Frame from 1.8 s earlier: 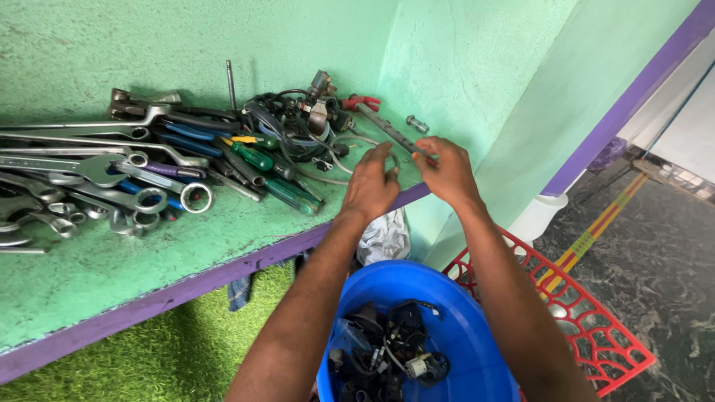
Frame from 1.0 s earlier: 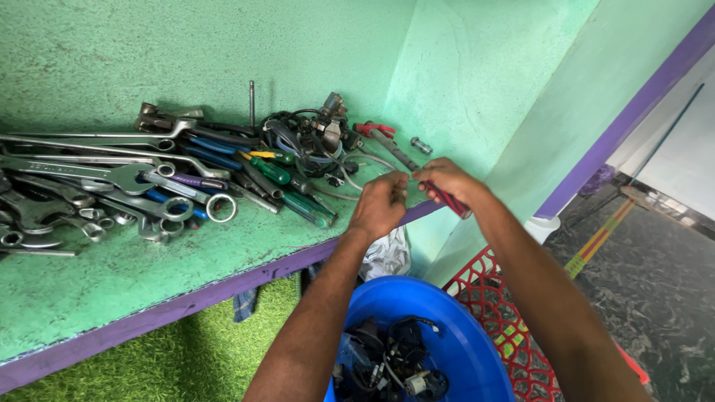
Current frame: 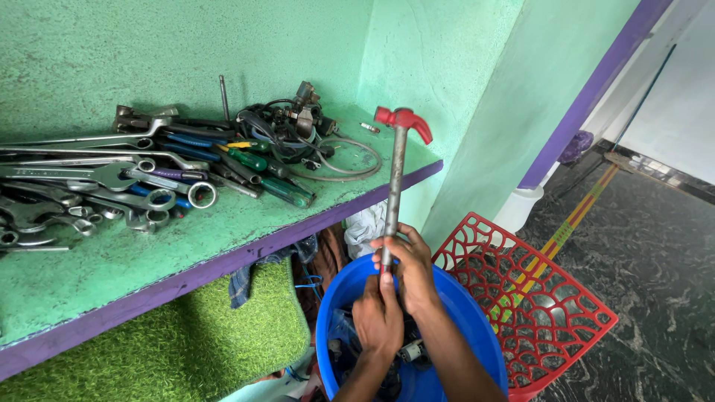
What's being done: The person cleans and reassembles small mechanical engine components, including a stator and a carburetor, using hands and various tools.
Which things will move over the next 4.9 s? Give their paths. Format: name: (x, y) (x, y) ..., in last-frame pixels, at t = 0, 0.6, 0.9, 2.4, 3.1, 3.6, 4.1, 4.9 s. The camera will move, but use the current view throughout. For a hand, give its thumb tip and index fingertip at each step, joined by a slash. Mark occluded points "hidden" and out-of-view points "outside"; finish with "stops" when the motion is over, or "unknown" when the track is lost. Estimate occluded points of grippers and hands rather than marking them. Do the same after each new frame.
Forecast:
red-headed claw hammer: (394, 195) (401, 250) (390, 288) (397, 275) (397, 281) (399, 282) (392, 272) (392, 272)
left hand: (388, 276)/(387, 283) (364, 275)/(345, 259) (356, 264)/(361, 250) (373, 309)/(370, 303) (373, 309)/(374, 307) (374, 309)/(375, 307) (364, 252)/(381, 253) (369, 153)/(374, 115)
right hand: (390, 240)/(388, 231) (416, 286)/(418, 279) (423, 312)/(426, 303) (398, 294)/(401, 276) (393, 297)/(400, 286) (395, 292)/(406, 284) (412, 255)/(401, 253) (388, 125)/(390, 114)

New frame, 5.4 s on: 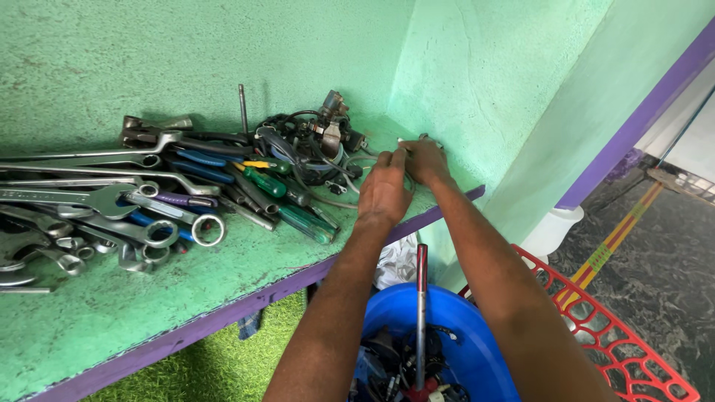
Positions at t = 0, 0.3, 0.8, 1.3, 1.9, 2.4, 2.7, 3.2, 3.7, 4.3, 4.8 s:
white spark plug: (402, 142) (402, 150) (404, 165) (406, 161) (411, 162) (429, 173) (431, 261) (397, 392) (397, 399) hidden hidden
left hand: (401, 191)/(402, 150) (410, 190)/(398, 155) (398, 181)/(397, 163) (400, 182)/(398, 172) (408, 176)/(403, 167) (414, 214)/(425, 196) (411, 310)/(411, 288) (389, 386)/(389, 368) (382, 396)/(385, 388) (398, 391)/(402, 369) (434, 331)/(441, 313)
right hand: (403, 154)/(401, 147) (409, 155)/(406, 148) (416, 156)/(406, 157) (412, 163)/(400, 156) (417, 164)/(405, 157) (435, 169)/(425, 159) (445, 256)/(434, 249) (395, 378)/(391, 377) (397, 379)/(393, 377) (398, 377)/(391, 368) (436, 329)/(431, 313)

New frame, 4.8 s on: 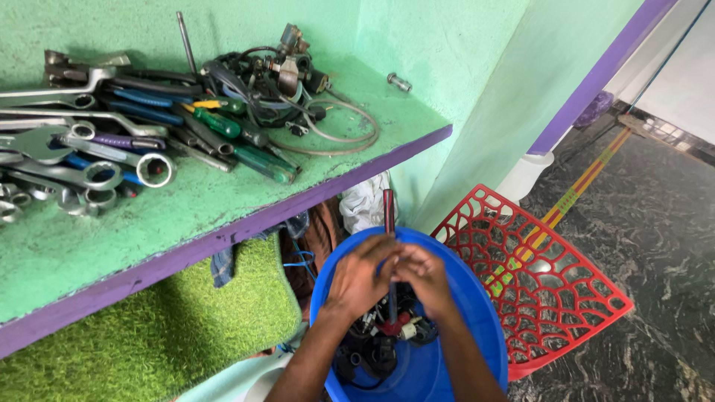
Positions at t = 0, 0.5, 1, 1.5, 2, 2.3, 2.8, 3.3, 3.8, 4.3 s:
silver bolt with nut: (399, 82) (399, 82) (392, 84) (385, 86) (378, 88) (372, 93) (366, 97) (374, 96) (371, 99) (367, 99)
left hand: (393, 261)/(400, 244) (365, 135)/(389, 90) (370, 128)/(385, 88) (367, 128)/(379, 96) (372, 108)/(362, 91) (359, 111)/(362, 88) (354, 103)/(358, 79) (368, 83)/(354, 104) (374, 103)/(362, 93) (361, 103)/(358, 89)
right hand: (399, 263)/(395, 250) (412, 109)/(414, 96) (392, 97)/(392, 78) (391, 100)/(402, 90) (386, 86)/(388, 74) (378, 92)/(374, 76) (377, 92)/(372, 96) (378, 102)/(380, 88) (391, 86)/(384, 101) (391, 92)/(382, 87)

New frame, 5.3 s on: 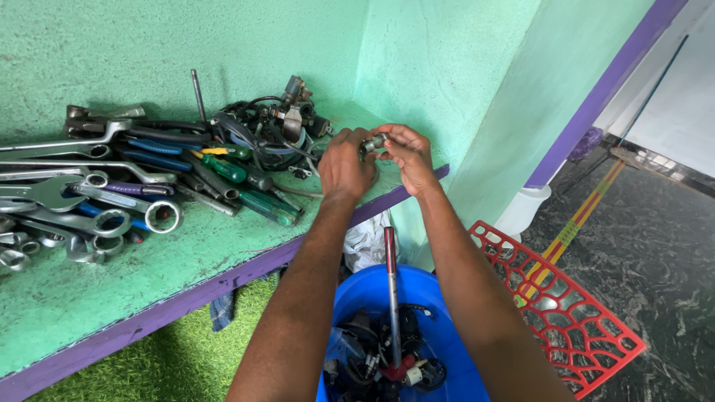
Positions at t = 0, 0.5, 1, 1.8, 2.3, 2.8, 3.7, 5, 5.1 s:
silver bolt with nut: (374, 143) (405, 213) (396, 339) hidden hidden hidden hidden hidden hidden
small black round engine part: (316, 160) (316, 160) (316, 160) (316, 160) (316, 160) (316, 160) (316, 160) (332, 155) (321, 152)
left hand: (372, 157)/(368, 138) (402, 239)/(408, 222) (383, 341)/(383, 320) (373, 371)/(365, 361) (366, 358)/(361, 344) (392, 325)/(380, 311) (272, 193)/(281, 156) (292, 186)/(281, 170) (293, 186)/(279, 163)
right hand: (386, 142)/(380, 130) (418, 214)/(409, 200) (403, 318)/(392, 318) (379, 374)/(372, 357) (384, 345)/(378, 340) (390, 326)/(383, 319) (339, 179)/(334, 170) (345, 145)/(332, 141) (336, 146)/(323, 141)

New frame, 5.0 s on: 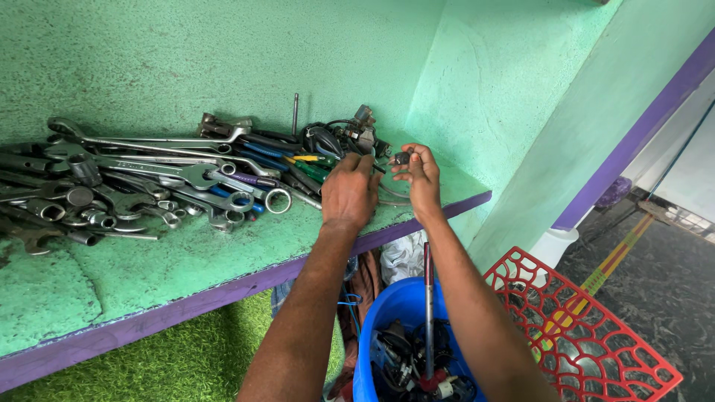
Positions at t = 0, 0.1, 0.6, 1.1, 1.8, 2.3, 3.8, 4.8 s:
small black round engine part: (401, 159) (395, 155) (393, 161) (390, 163) (392, 162) (390, 163) (420, 225) (422, 313)
left hand: (378, 176)/(371, 163) (379, 176)/(372, 158) (378, 175)/(379, 164) (372, 177)/(383, 167) (372, 174)/(371, 165) (377, 177)/(375, 172) (402, 236)/(408, 215) (419, 316)/(417, 306)
right hand: (415, 152)/(403, 148) (409, 151)/(397, 146) (405, 153)/(391, 150) (398, 158)/(385, 152) (405, 152)/(390, 152) (403, 154)/(389, 153) (429, 220)/(426, 216) (425, 312)/(420, 306)

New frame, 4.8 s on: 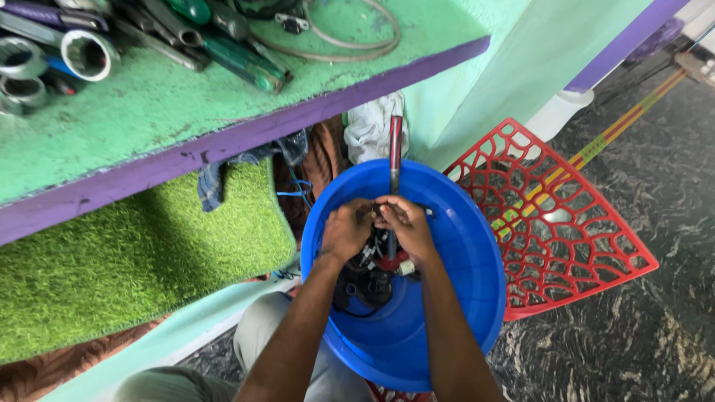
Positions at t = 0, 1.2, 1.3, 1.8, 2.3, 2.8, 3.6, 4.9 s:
small black round engine part: (377, 210) (375, 232) (375, 230) hidden hidden hidden hidden hidden
small black part with silver flange: (292, 23) (292, 23) (292, 23) (292, 23) hidden hidden (333, 18) (311, 3)
left hand: (372, 215)/(371, 202) (372, 232)/(365, 222) (370, 230)/(366, 223) (379, 208)/(381, 198) (298, 8)/outside (259, 12)/outside (261, 11)/outside (275, 18)/outside
right hand: (381, 209)/(377, 202) (375, 235)/(370, 226) (378, 229)/(374, 221) (395, 192)/(386, 195) (374, 116)/(362, 115) (306, 40)/(323, 3) (318, 28)/outside (321, 7)/outside

